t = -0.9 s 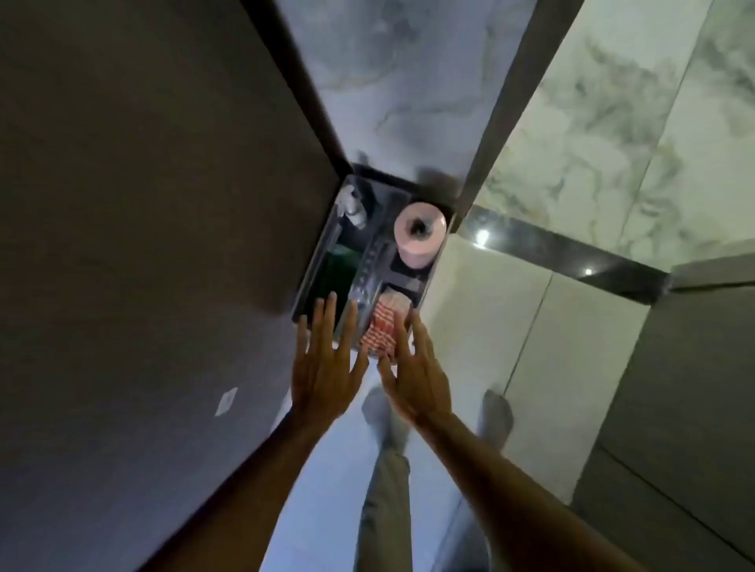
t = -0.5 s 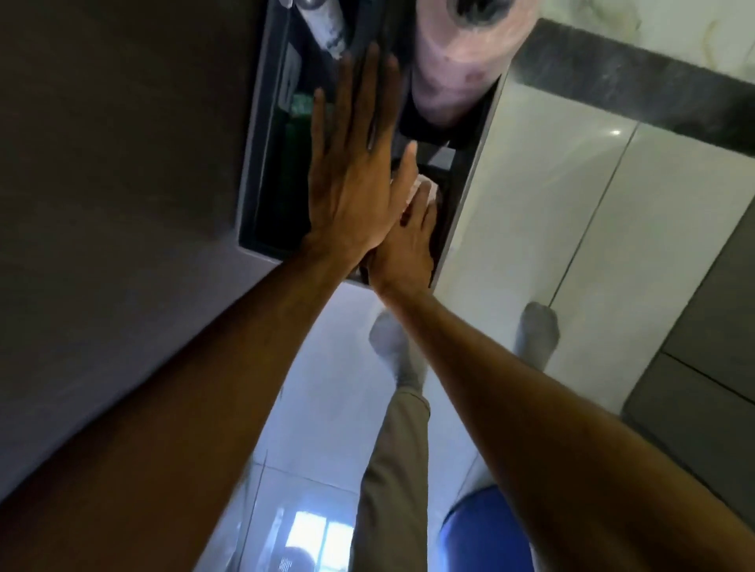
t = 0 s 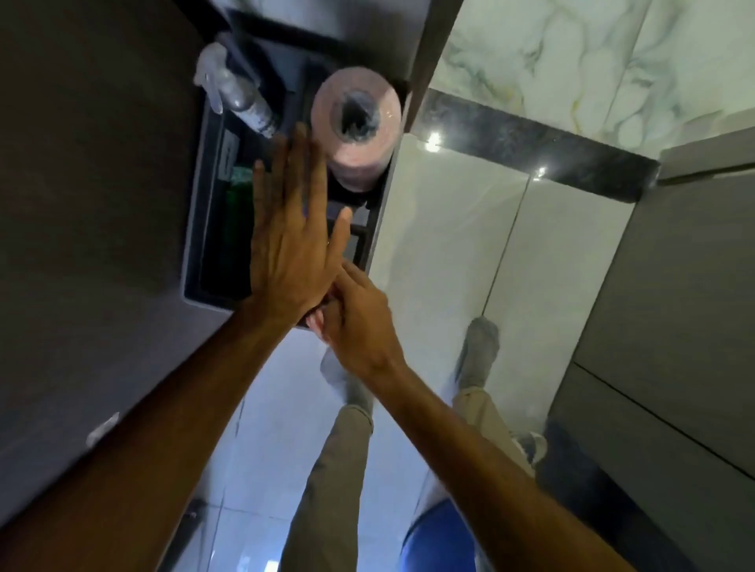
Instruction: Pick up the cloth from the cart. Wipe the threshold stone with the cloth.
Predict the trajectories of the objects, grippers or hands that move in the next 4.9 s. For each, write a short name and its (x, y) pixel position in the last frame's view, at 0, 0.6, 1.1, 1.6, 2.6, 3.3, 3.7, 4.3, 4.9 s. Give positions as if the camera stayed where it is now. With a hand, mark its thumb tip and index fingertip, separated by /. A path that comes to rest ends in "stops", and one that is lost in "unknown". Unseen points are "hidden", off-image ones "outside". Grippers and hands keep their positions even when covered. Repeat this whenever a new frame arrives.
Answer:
red and white striped cloth: (330, 309) (544, 204) (485, 161) (501, 166) (511, 199) (526, 159) (501, 186) (493, 163) (460, 152)
left hand: (352, 203)/(306, 135) (521, 213)/(511, 175) (459, 204)/(453, 178) (457, 202)/(451, 175) (461, 204)/(453, 175) (460, 203)/(452, 174) (460, 203)/(453, 174) (455, 206)/(452, 182) (446, 198)/(435, 175)
right hand: (322, 285)/(320, 272) (555, 195)/(555, 186) (468, 171)/(481, 149) (489, 179)/(501, 154) (504, 213)/(514, 185) (508, 166)/(530, 146) (489, 195)/(502, 171) (479, 175)/(490, 148) (455, 171)/(458, 144)

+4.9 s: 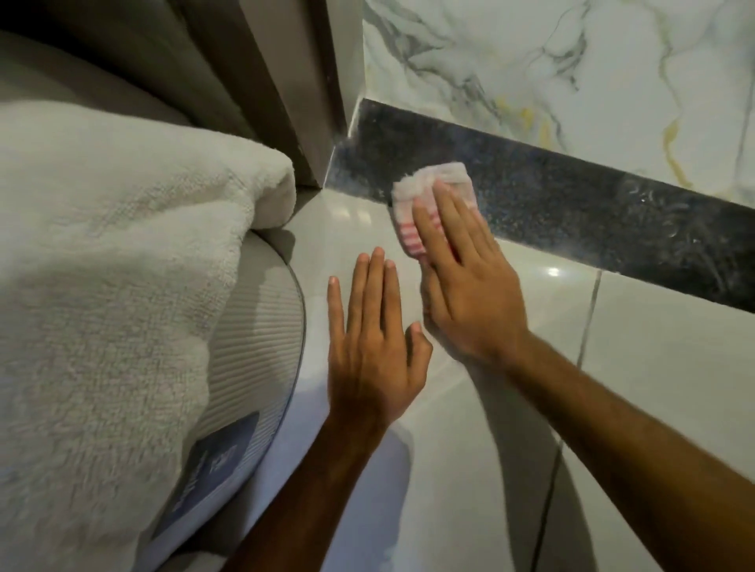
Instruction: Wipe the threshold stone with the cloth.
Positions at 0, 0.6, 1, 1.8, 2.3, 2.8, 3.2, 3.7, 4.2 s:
red and white striped cloth: (435, 212) (473, 261) (509, 198) (708, 317) (723, 302) (736, 312) (748, 212) (717, 215) (640, 191)
left hand: (409, 315)/(382, 263) (408, 320)/(394, 259) (418, 321)/(407, 261) (545, 329)/(523, 259) (584, 339)/(571, 270) (579, 341)/(576, 269) (580, 340)/(575, 269) (565, 328)/(545, 261) (430, 322)/(406, 261)
right hand: (426, 254)/(430, 195) (461, 296)/(464, 236) (481, 232)/(509, 177) (677, 337)/(729, 284) (699, 324)/(743, 279) (715, 339)/(750, 287) (704, 227)/outside (664, 228)/(730, 192) (590, 204)/(645, 168)

